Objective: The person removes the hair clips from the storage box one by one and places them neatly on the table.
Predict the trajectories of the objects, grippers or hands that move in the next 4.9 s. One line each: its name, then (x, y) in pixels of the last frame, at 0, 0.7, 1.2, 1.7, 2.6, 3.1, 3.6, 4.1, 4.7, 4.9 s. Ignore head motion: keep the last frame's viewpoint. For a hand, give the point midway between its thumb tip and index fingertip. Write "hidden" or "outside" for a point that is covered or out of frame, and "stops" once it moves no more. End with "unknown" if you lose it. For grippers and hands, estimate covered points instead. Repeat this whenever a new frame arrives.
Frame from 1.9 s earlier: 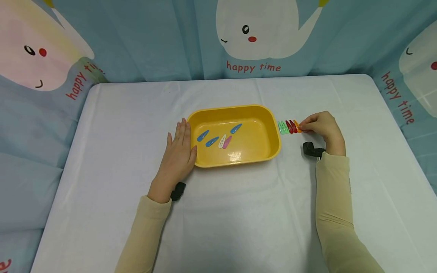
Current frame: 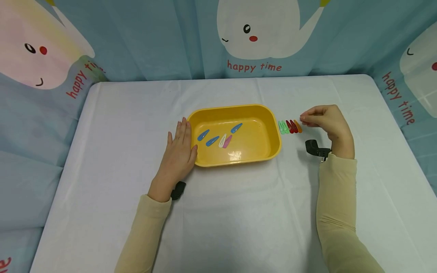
right hand: (298, 117) (294, 114) (285, 114) (263, 115) (230, 134) (227, 140) (228, 138) (228, 141) stops

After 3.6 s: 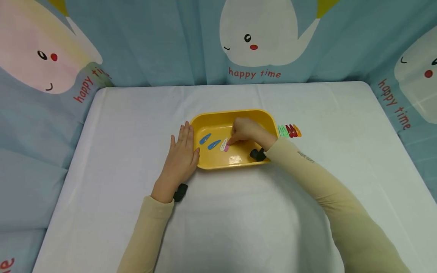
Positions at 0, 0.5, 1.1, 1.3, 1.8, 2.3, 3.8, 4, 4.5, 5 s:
pink hair clip: (227, 146) (229, 147) (232, 145) (234, 145) (234, 146) (236, 139) (256, 124) (261, 122) (273, 120) (284, 118)
right hand: (229, 142) (230, 144) (231, 145) (230, 145) (230, 145) (232, 137) (254, 124) (259, 121) (271, 118) (283, 117)

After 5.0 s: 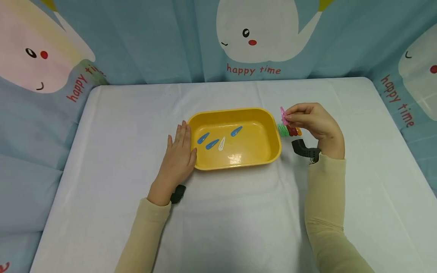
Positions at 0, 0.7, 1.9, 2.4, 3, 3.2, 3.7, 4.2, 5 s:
pink hair clip: (284, 117) (296, 117) (304, 127) stops
right hand: (283, 116) (295, 115) (303, 124) (301, 126) (301, 127) (301, 127) (302, 126) (303, 126) (304, 120)

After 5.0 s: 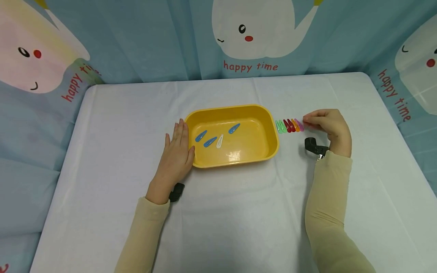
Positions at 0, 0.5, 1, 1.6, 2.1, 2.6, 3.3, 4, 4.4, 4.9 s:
right hand: (302, 117) (301, 110) (295, 106) (275, 112) (262, 117) (253, 121) (238, 128) (222, 136) (220, 139) (216, 138)

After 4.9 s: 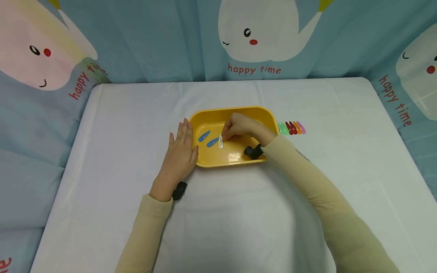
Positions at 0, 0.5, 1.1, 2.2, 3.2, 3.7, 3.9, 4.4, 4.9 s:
white hair clip: (221, 142) (219, 142) (222, 139) (222, 131) (249, 125) (258, 122) (263, 121) (279, 116) (289, 115)
right hand: (219, 139) (217, 144) (218, 140) (219, 130) (247, 126) (256, 122) (261, 121) (277, 116) (288, 116)

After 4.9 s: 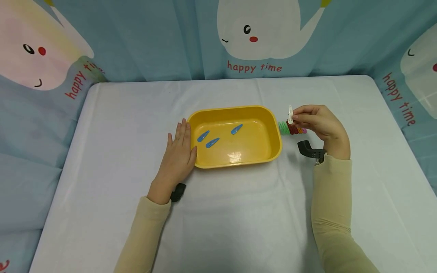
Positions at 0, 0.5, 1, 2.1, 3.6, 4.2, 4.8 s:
white hair clip: (290, 115) (299, 115) (303, 117) (309, 123) (307, 126) stops
right hand: (289, 116) (298, 116) (303, 117) (309, 122) (305, 125) (311, 121) (312, 115)

